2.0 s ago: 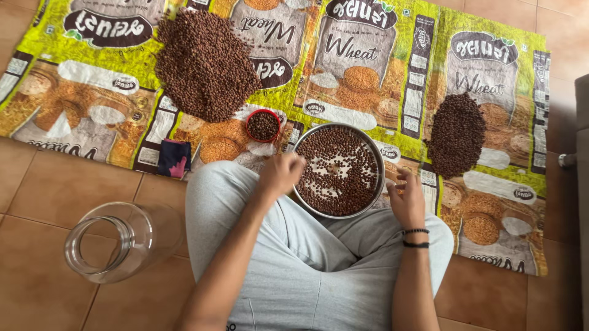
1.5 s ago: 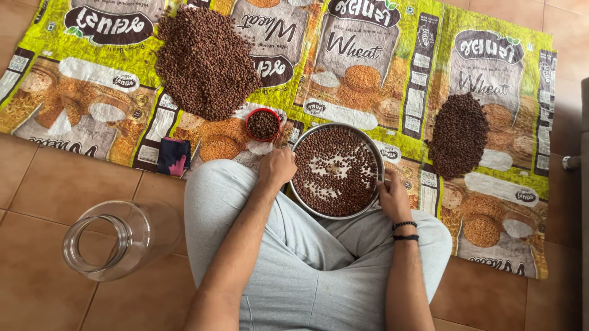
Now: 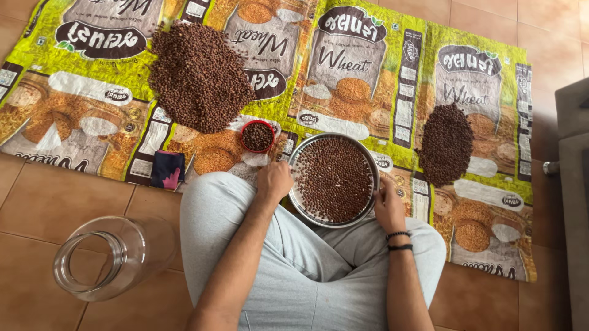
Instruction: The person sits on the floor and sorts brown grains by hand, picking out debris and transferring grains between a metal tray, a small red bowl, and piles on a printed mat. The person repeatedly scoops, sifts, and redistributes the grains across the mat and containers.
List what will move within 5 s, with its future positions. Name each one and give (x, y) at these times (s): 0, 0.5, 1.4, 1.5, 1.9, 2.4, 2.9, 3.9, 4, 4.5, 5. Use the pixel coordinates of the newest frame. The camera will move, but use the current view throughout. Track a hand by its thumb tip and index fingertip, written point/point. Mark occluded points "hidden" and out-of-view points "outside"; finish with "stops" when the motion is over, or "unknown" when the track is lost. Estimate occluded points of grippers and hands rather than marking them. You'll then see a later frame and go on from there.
left hand: (289, 172)/(286, 172) (289, 172)/(286, 170) (290, 168)/(288, 159) (290, 169)/(288, 160) (291, 170)/(289, 163) (304, 179)/(304, 180) (300, 182)/(300, 188) (316, 164)/(316, 170) stops
right hand: (376, 192)/(382, 179) (327, 187)/(349, 167) (335, 207)/(354, 183) (322, 201)/(343, 178) (324, 212)/(322, 196) (357, 203)/(351, 198) (371, 203)/(364, 198) (333, 205)/(332, 185) (324, 208)/(321, 198) (351, 187)/(353, 173) (306, 206)/(305, 200)

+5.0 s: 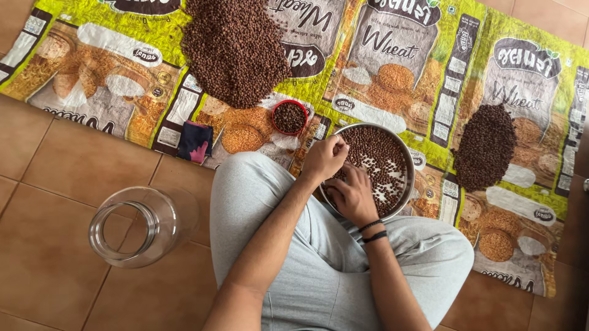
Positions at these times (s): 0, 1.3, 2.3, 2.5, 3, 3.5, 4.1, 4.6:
left hand: (346, 148)/(344, 148) (347, 145)/(343, 147) (347, 143)/(343, 146) (346, 142)/(342, 144) (344, 150)/(342, 152) (341, 155)/(340, 152) (357, 172)/(356, 169) (353, 169)/(354, 175)
right hand: (331, 189)/(330, 182) (379, 188)/(376, 171) (360, 167)/(369, 149) (338, 185)/(334, 168) (400, 189)/(396, 177) (376, 197)/(367, 192) (393, 184)/(388, 179) (385, 183)/(384, 177)

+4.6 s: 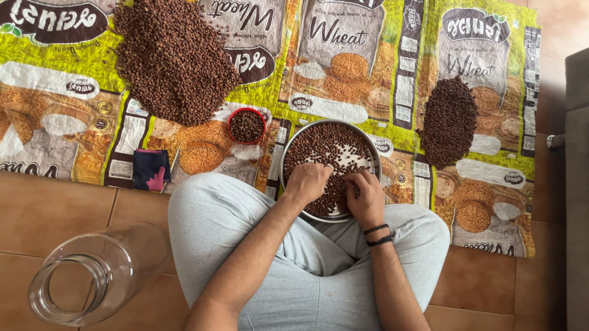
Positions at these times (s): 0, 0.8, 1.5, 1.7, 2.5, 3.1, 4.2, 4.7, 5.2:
left hand: (320, 171)/(321, 177) (320, 156)/(316, 171) (311, 163)/(309, 164) (312, 162)/(311, 162) (310, 162)/(310, 162) (311, 164)/(312, 164) (314, 166)/(314, 166) stops
right hand: (350, 183)/(347, 177) (400, 177)/(403, 174) (368, 185)/(367, 178) (368, 184)/(368, 178) (371, 184)/(369, 178) (364, 175)/(362, 171) (366, 172)/(366, 171) (360, 176)/(360, 174) (379, 165)/(382, 164)

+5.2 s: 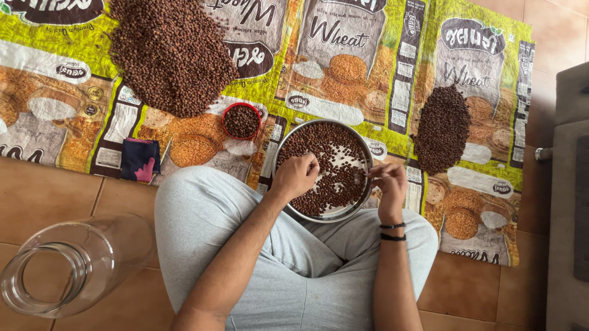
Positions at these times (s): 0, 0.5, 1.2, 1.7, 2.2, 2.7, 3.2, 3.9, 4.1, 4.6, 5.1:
left hand: (316, 169)/(314, 169) (316, 170)/(314, 170) (342, 205)/(343, 227) (329, 232)/(329, 248) (305, 215)/(300, 223) (287, 144)/(280, 150) (286, 144)/(281, 150) (289, 136)/(286, 137) (296, 136)/(294, 136) (304, 164)/(304, 162) (298, 163)/(302, 166)
right hand: (379, 171)/(383, 170) (356, 166)/(356, 165) (361, 203)/(356, 203) (330, 256)/(326, 247) (347, 232)/(348, 222) (316, 174)/(324, 154) (286, 185)/(284, 176) (329, 168)/(330, 167) (326, 164)/(325, 165) (322, 166)/(321, 163) (326, 172)/(327, 171)

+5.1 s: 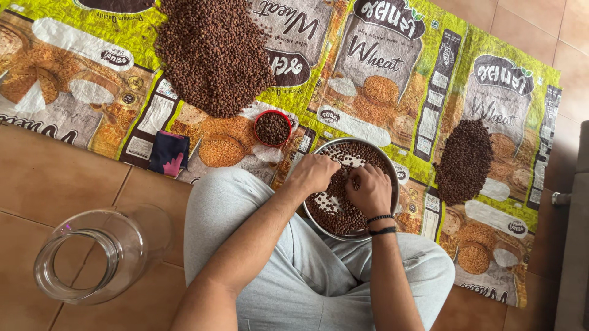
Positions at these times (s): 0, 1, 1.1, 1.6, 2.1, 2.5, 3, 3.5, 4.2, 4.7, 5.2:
left hand: (323, 168)/(327, 172) (358, 179)/(353, 193) (365, 197)/(363, 218) (321, 164)/(316, 172) (307, 157)/(302, 159) (310, 157)/(304, 156) (309, 157)/(304, 155) (316, 151)/(305, 153) (314, 147)/(308, 147) (312, 152)/(305, 153) (311, 153)/(304, 158)
right hand: (352, 180)/(354, 179) (390, 207)/(394, 201) (386, 216)/(386, 211) (378, 235)/(383, 221) (322, 204)/(329, 185) (312, 174)/(312, 170) (313, 174)/(313, 168) (317, 176)/(319, 173) (350, 189)/(355, 177) (309, 188)/(308, 176) (361, 172)/(374, 156)

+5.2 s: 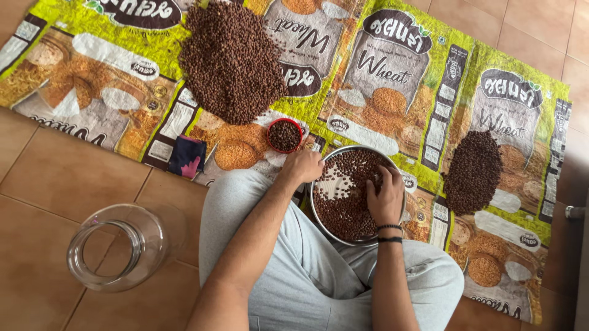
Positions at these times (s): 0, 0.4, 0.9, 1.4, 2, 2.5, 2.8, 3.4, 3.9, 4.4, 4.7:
right hand: (369, 181)/(382, 166) (327, 176)/(332, 166) (373, 190)/(382, 177) (335, 202)/(334, 192) (334, 223)/(329, 203) (372, 207)/(375, 194) (339, 199)/(343, 180) (395, 215)/(399, 202) (403, 207)/(404, 201) (410, 212)/(409, 206) (411, 211)/(412, 205)

